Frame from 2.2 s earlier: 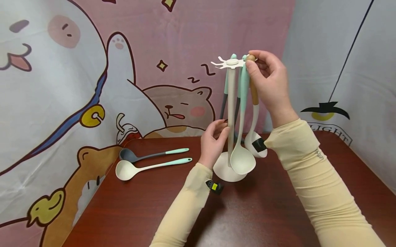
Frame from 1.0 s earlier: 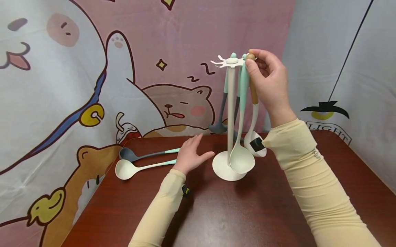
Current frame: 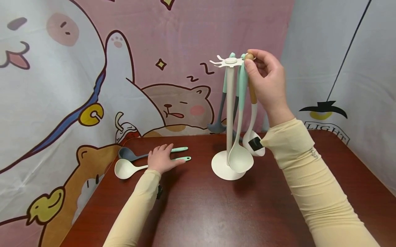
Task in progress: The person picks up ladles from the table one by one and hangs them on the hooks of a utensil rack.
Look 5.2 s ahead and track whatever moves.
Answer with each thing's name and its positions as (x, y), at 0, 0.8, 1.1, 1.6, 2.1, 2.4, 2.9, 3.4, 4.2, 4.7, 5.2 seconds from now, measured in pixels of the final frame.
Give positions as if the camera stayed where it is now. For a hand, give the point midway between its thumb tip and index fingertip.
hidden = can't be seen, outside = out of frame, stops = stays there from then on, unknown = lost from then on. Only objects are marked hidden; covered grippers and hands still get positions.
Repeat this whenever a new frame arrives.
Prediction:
white ladle with mint handle: (151, 165) (151, 165) (151, 165) (151, 165) (151, 165) (151, 166) (153, 166) (156, 165) (168, 155) (180, 146) (188, 139)
left hand: (180, 153) (172, 161) (170, 164) (168, 165) (167, 166) (167, 166) (168, 165) (171, 162) (181, 150) (189, 142) (195, 134)

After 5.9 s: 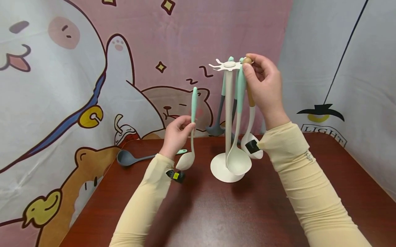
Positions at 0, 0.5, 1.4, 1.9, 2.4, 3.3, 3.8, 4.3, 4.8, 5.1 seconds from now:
white ladle with mint handle: (192, 130) (197, 122) (204, 111) (206, 110) (209, 109) (213, 111) (216, 113) (218, 113) stops
left hand: (198, 122) (201, 113) (208, 100) (210, 99) (214, 98) (217, 101) (220, 103) (221, 104) (218, 105) (214, 109)

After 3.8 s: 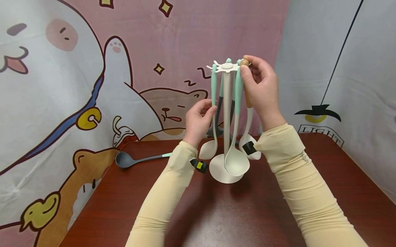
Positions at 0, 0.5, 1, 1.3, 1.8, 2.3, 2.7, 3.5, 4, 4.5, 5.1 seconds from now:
left hand: (218, 104) (219, 105) (216, 106) (212, 110) (206, 121) (200, 127) (197, 132) (185, 140) (178, 142) (172, 145) (169, 149)

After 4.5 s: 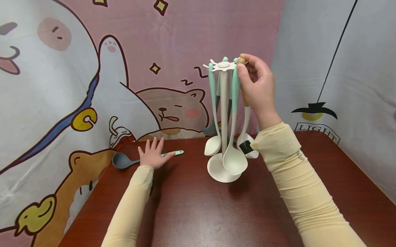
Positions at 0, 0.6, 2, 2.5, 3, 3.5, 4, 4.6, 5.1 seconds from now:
left hand: (170, 145) (166, 149) (160, 153) (160, 155) (159, 157) (158, 158) (158, 158) (158, 158) (158, 155)

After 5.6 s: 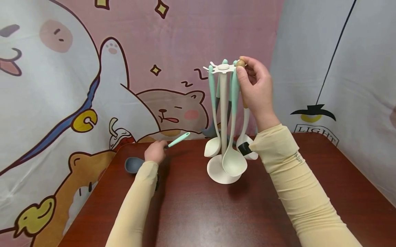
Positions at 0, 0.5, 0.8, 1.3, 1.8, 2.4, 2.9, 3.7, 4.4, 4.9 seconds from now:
dark gray ladle with mint handle: (157, 152) (166, 146) (174, 142) (182, 137) (184, 131) (192, 125) (195, 121) (201, 118) (207, 120) (212, 121)
left hand: (167, 149) (175, 143) (180, 140) (185, 134) (188, 129) (196, 123) (199, 117) (205, 115) (211, 117) (216, 119)

